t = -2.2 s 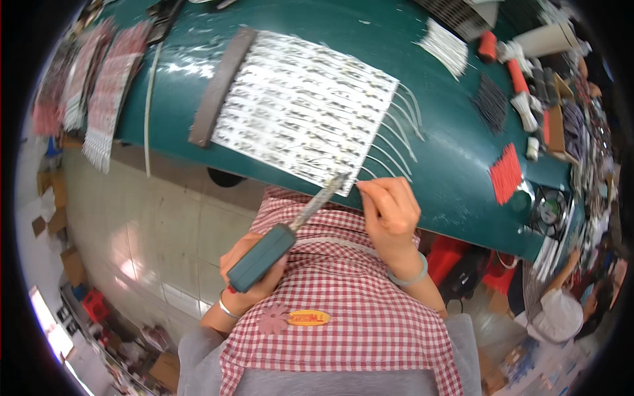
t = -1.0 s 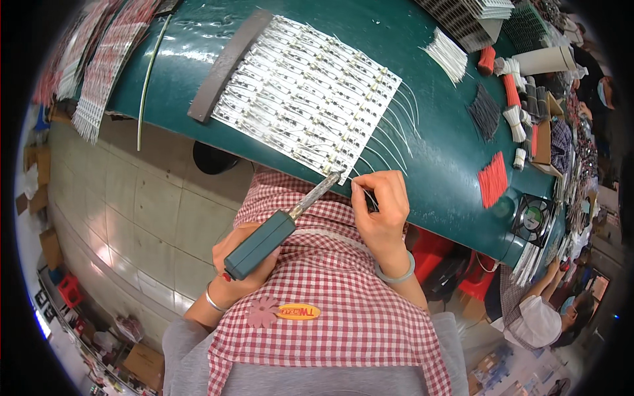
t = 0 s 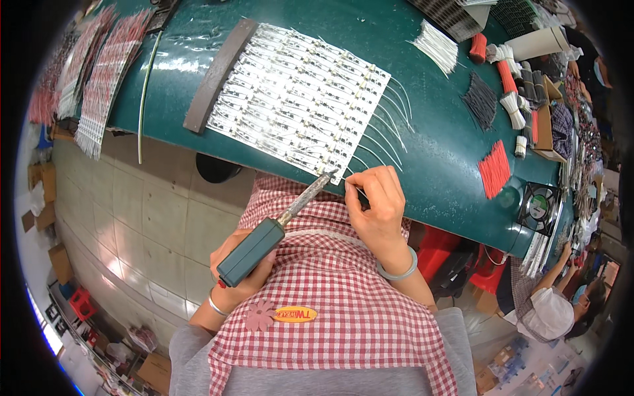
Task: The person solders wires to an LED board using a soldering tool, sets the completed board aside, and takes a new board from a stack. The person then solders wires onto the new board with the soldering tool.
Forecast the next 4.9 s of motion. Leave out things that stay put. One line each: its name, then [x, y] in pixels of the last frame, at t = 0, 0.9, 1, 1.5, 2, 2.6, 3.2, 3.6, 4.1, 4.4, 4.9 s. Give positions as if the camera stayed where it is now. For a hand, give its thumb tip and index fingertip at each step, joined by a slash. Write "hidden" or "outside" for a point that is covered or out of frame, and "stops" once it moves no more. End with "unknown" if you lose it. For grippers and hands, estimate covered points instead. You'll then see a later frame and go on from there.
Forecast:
green soldering gun: [260, 245] [271, 230] [271, 229] [257, 236] [230, 188] [167, 148] [157, 148] [147, 152] [161, 145] [178, 139] [198, 135]
short white wire: [347, 180] [346, 180] [346, 179] [344, 179] [352, 182] hidden hidden hidden [335, 186] stops
left hand: [271, 253]/[265, 238] [279, 242]/[273, 225] [280, 241]/[273, 224] [271, 244]/[265, 231] [259, 209]/[247, 187] [194, 149]/[180, 138] [186, 144]/[169, 134] [172, 148]/[166, 141] [203, 153]/[198, 152] [210, 141]/[188, 126] [227, 144]/[206, 125]
right hand: [353, 184]/[355, 182] [353, 172]/[360, 173] [352, 172]/[360, 173] [352, 171]/[359, 172] [354, 174]/[360, 167] [343, 173]/[348, 151] [325, 173]/[332, 145] [346, 164]/[350, 135] [476, 122]/[485, 104] [476, 116]/[481, 105] [481, 116]/[482, 113]

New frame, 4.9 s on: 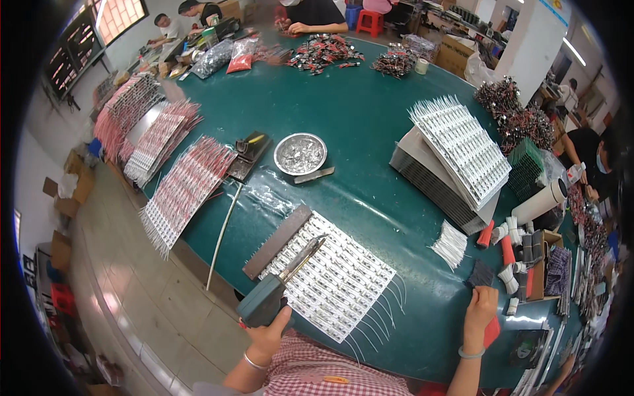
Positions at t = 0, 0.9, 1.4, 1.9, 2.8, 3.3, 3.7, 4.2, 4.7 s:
green soldering gun: [266, 297] [272, 296] [274, 296] [278, 304] [313, 299] [319, 298] [322, 294] [346, 266] [329, 292]
small bunch of black wires: hidden [481, 282] [471, 283] [450, 286] [397, 276] [411, 273] [405, 273] [377, 302] [394, 278]
left hand: [286, 310]/[273, 292] [293, 309]/[281, 290] [295, 312]/[284, 291] [299, 323]/[289, 300] [324, 320]/[318, 300] [332, 316]/[325, 303] [335, 313]/[329, 300] [366, 295]/[358, 275] [340, 312]/[332, 292]
right hand: [477, 291]/[478, 289] [485, 289]/[485, 285] [477, 299]/[475, 290] [453, 299]/[454, 295] [405, 286]/[403, 276] [418, 289]/[418, 278] [412, 283]/[412, 278] [376, 303]/[375, 296] [399, 286]/[399, 278]

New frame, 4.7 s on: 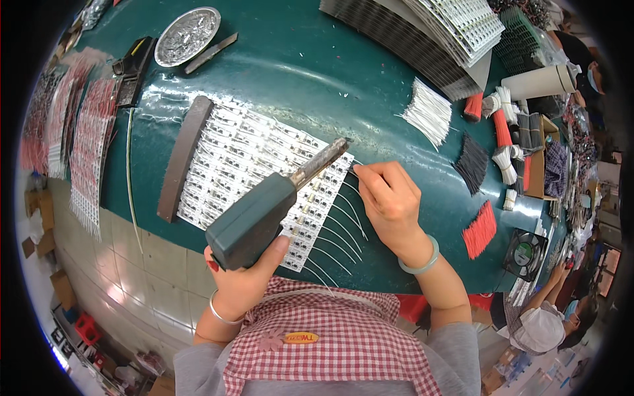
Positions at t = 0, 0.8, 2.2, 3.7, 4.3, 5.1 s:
green soldering gun: [260, 214] [278, 222] [268, 230] [280, 226] [278, 226] [273, 228]
left hand: [283, 241]/[265, 212] [290, 241]/[283, 225] [284, 245]/[276, 228] [291, 242]/[286, 229] [289, 241]/[284, 228] [288, 244]/[280, 230]

